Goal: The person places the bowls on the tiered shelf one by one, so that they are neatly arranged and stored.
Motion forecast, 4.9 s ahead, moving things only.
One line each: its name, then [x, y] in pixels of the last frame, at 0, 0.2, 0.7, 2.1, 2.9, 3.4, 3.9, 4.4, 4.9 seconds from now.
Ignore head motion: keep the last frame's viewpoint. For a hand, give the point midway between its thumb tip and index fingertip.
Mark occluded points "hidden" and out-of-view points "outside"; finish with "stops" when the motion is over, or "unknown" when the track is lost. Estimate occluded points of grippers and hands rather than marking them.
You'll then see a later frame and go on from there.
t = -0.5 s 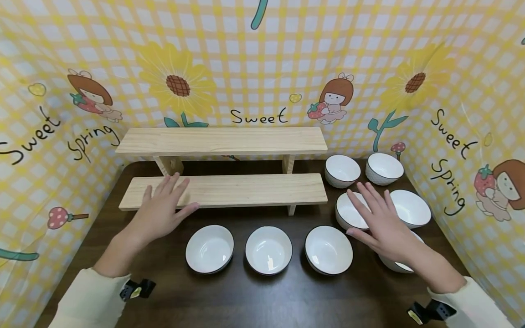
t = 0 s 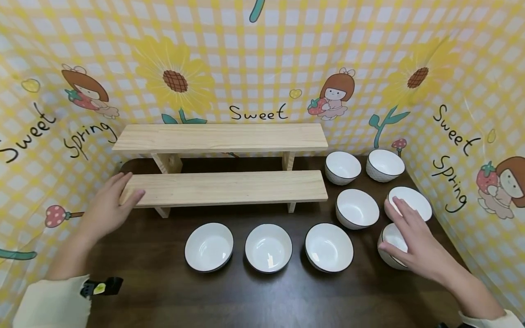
white bowl with dark rim: [399, 246] [399, 246] [399, 246] [401, 247] [401, 245] [398, 223] [370, 191] [333, 169] [301, 148]
left hand: [132, 180] [118, 180] [111, 183] [121, 190] stops
right hand: [369, 223] [381, 229] [399, 240] [392, 242] [394, 242] [391, 223] [364, 192] [327, 167] [297, 146]

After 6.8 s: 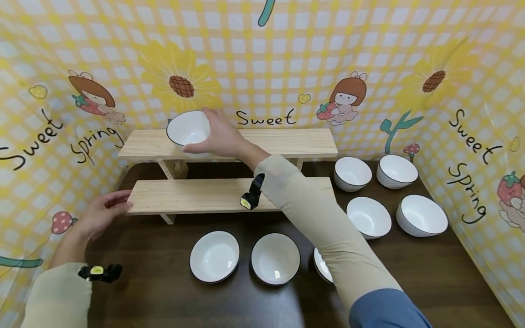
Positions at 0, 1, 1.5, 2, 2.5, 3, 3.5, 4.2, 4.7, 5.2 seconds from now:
white bowl with dark rim: [189, 131] [176, 133] stops
right hand: [184, 130] [175, 129] [173, 128] [172, 128] [182, 130] [206, 156] [246, 181] [305, 218] [327, 248] [333, 260]

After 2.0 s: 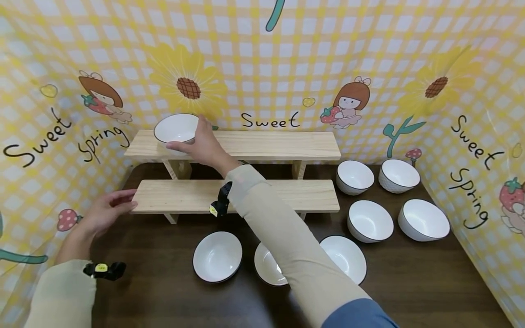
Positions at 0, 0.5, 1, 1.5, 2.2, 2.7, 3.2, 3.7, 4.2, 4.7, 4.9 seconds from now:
right hand: [179, 128] [188, 131] [211, 156] [251, 182] [309, 219] [330, 249] [336, 261] [332, 260] stops

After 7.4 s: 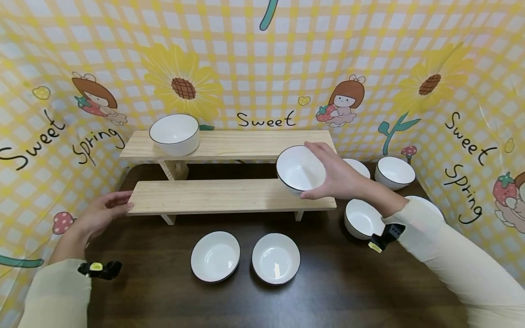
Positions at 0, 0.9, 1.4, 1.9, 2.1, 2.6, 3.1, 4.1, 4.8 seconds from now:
white bowl with dark rim: [300, 170] [258, 152] [242, 141] [231, 139] [227, 139] [224, 136] [223, 134] stops
right hand: [293, 168] [251, 149] [234, 138] [224, 133] [221, 133] [217, 130] [214, 128] stops

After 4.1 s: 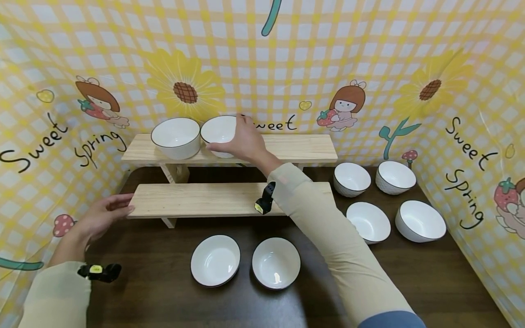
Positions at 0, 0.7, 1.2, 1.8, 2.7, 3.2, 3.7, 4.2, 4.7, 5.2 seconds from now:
right hand: [214, 129] [213, 129] [220, 140] [241, 167] [277, 213] [282, 236] [281, 249] [269, 260] stops

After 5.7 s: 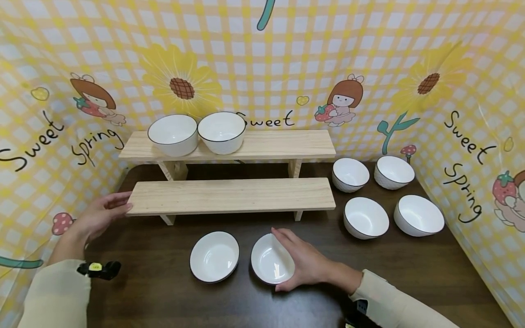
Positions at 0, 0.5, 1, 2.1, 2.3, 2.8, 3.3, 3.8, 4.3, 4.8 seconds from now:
white bowl with dark rim: [273, 259] [274, 260] [280, 258] [291, 236] [291, 229] [290, 213] [288, 190] [283, 169] [277, 154] [274, 145]
right hand: [265, 255] [265, 257] [271, 255] [283, 232] [282, 226] [281, 209] [280, 186] [276, 165] [268, 149] [266, 139]

